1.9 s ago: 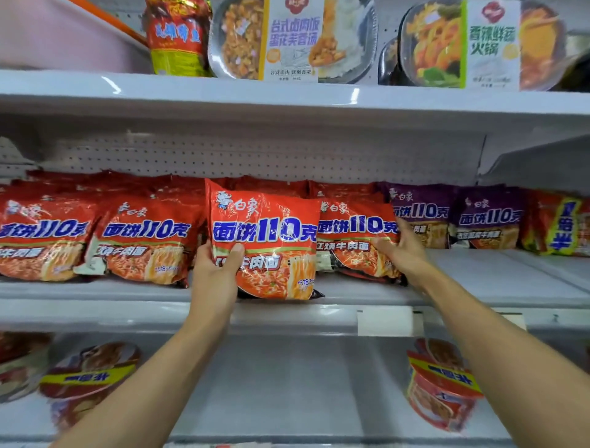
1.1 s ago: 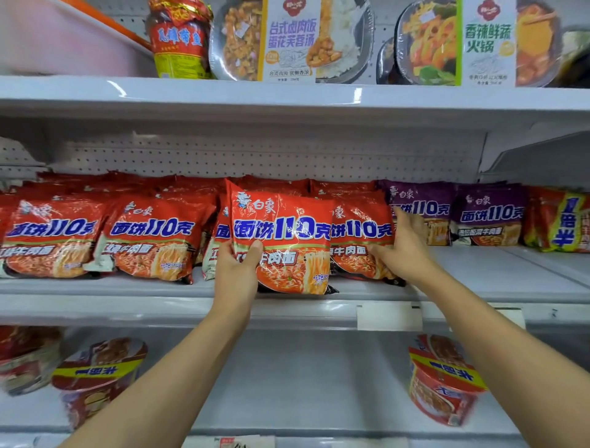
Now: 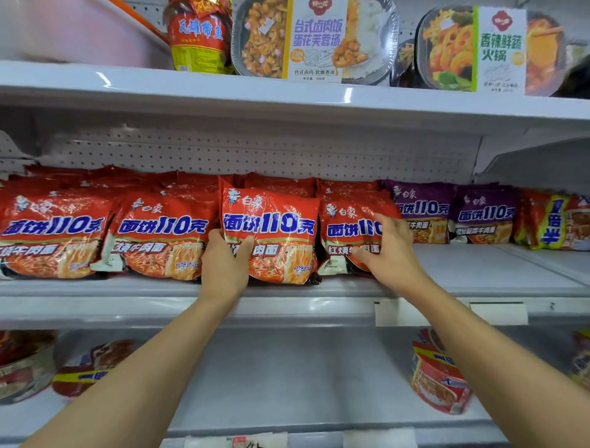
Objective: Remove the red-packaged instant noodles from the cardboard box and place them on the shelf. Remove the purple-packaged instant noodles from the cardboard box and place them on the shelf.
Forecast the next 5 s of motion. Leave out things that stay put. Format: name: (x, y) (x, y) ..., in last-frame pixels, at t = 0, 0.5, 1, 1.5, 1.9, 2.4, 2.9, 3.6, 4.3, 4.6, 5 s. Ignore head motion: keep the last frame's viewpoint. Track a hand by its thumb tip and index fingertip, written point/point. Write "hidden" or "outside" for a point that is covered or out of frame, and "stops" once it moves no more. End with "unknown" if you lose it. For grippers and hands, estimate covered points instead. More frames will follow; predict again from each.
left hand: (249, 234)/(230, 233) (248, 237)/(224, 232) (245, 248)/(207, 227) (266, 254)/(238, 216) (347, 309)/(336, 261) outside/(497, 424) outside outside outside outside outside
right hand: (351, 246)/(373, 209) (351, 248)/(375, 211) (351, 251)/(376, 218) (348, 263)/(375, 223) (393, 328)/(416, 282) outside outside outside outside outside outside

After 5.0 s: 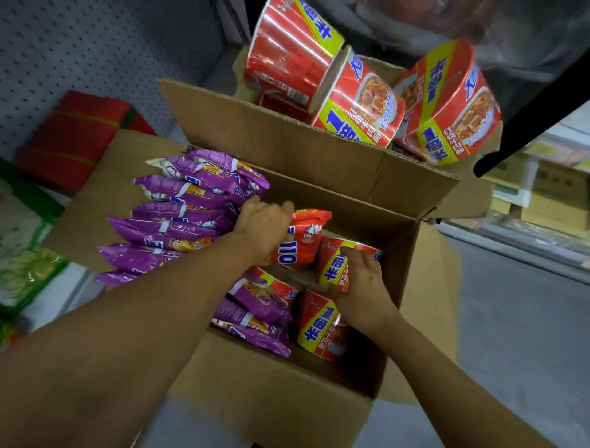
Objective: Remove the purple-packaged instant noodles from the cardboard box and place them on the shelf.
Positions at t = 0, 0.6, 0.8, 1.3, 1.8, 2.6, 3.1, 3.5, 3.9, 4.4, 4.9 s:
red instant noodle packet: (295, 238) (178, 225) (124, 258) (129, 281) (140, 292) (74, 312) (30, 359) (50, 357) (32, 365) outside hidden
purple instant noodle packet: (262, 297) (262, 297) (238, 285) (252, 274) (258, 275) (230, 256) (153, 256) (151, 254) (172, 247) (142, 259) outside
left hand: (295, 227)/(286, 202) (137, 210)/(111, 222) (65, 251)/(41, 252) (71, 279)/(55, 276) (91, 295)/(77, 286) outside outside outside outside outside unknown
right hand: (323, 281)/(340, 242) (262, 305)/(277, 260) (238, 316)/(254, 267) (266, 272)/(283, 254) (263, 303)/(279, 280) (231, 228)/(242, 215) (123, 231)/(140, 208) (152, 224)/(180, 174) (163, 240)/(218, 233) (144, 248)/(185, 216) outside

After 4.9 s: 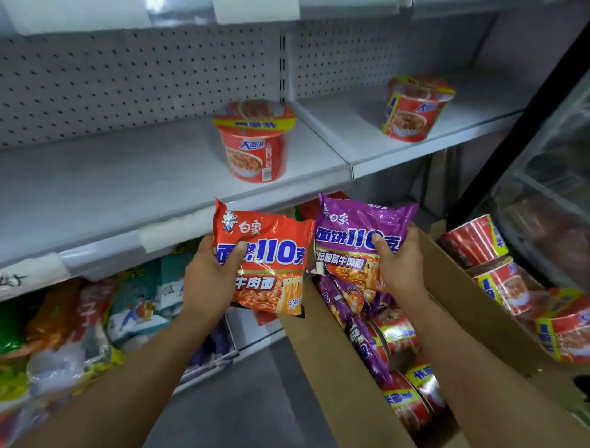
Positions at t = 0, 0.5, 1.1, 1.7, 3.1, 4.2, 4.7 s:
red instant noodle packet: (262, 260) (120, 195) outside outside outside outside outside
purple instant noodle packet: (360, 243) (329, 152) outside outside outside outside outside
left hand: (243, 240)/(233, 238) (51, 152)/(50, 160) unknown
right hand: (378, 233)/(392, 228) (365, 128)/(388, 120) outside outside outside outside (316, 119)/(355, 55)

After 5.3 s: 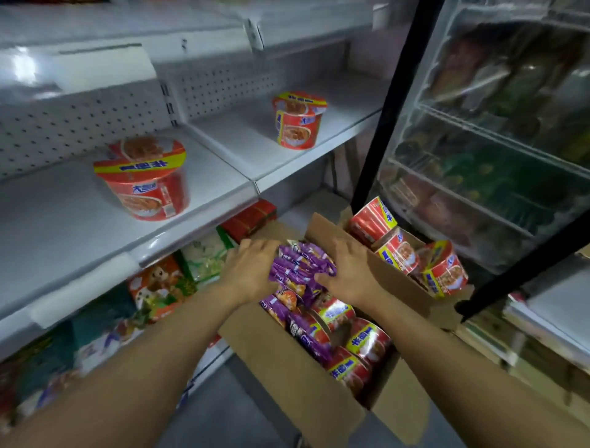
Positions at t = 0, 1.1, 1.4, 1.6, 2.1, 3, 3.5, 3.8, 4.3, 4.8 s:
purple instant noodle packet: (310, 337) (318, 346) (329, 324) (335, 309) (328, 296) (338, 302) (343, 302) (351, 291) (357, 282) (365, 293)
purple instant noodle packet: hidden (268, 290) (268, 290) (268, 290) (268, 290) (278, 300) (282, 293) (286, 273) (291, 259) (306, 263)
left hand: (282, 284)/(278, 238) (310, 338)/(319, 330) (326, 317)/(322, 307) (326, 295)/(321, 290) (315, 281)/(315, 286) (282, 296)/(287, 281) (282, 279)/(279, 277) (285, 252)/(281, 252) (300, 233)/(301, 230) (323, 238)/(328, 238)
right hand: (315, 272)/(331, 237) (343, 335)/(348, 313) (356, 322)/(364, 315) (360, 309)/(370, 306) (338, 288)/(344, 291) (348, 292)/(356, 297) (355, 292)/(361, 297) (364, 280)/(369, 288) (369, 272)/(376, 279) (378, 285)/(382, 291)

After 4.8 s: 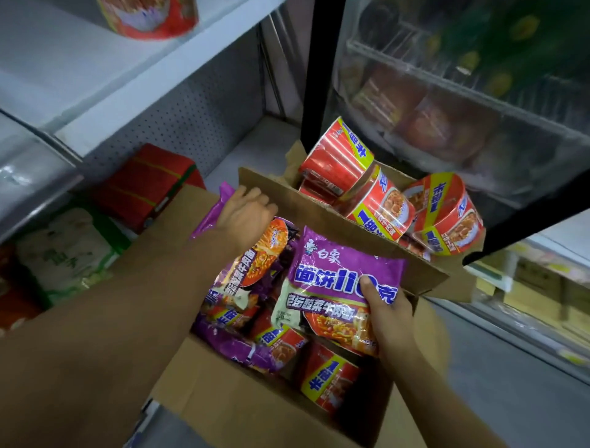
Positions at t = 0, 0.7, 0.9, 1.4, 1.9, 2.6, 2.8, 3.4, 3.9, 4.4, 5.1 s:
purple instant noodle packet: (341, 291) (313, 295) (304, 294) (310, 283) (311, 272) (193, 269) hidden hidden hidden hidden hidden
purple instant noodle packet: (244, 249) (228, 254) (227, 254) (225, 242) (211, 239) hidden hidden hidden hidden hidden hidden
left hand: (259, 210)/(270, 206) (213, 278)/(169, 279) (220, 271)/(191, 286) (219, 247)/(202, 270) (197, 245)/(164, 248) unknown
right hand: (361, 275)/(366, 276) (333, 271)/(343, 272) (322, 273)/(332, 274) (327, 262)/(337, 263) (329, 247)/(337, 241) (225, 186)/(260, 176) unknown

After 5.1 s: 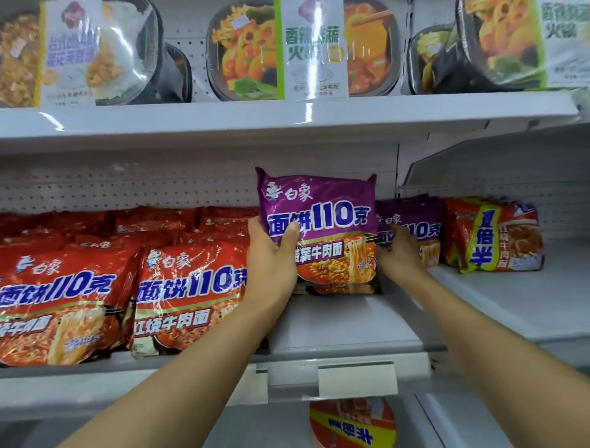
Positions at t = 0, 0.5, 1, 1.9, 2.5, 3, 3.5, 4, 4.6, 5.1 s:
purple instant noodle packet: (320, 231) (333, 255) (333, 259) (306, 288) hidden hidden hidden hidden hidden hidden
left hand: (292, 221)/(278, 214) (306, 251)/(291, 250) (313, 266)/(277, 237) outside/(422, 429) outside outside outside outside outside outside
right hand: (360, 239)/(387, 228) (397, 256)/(410, 244) (391, 270)/(408, 251) outside outside outside outside outside outside outside

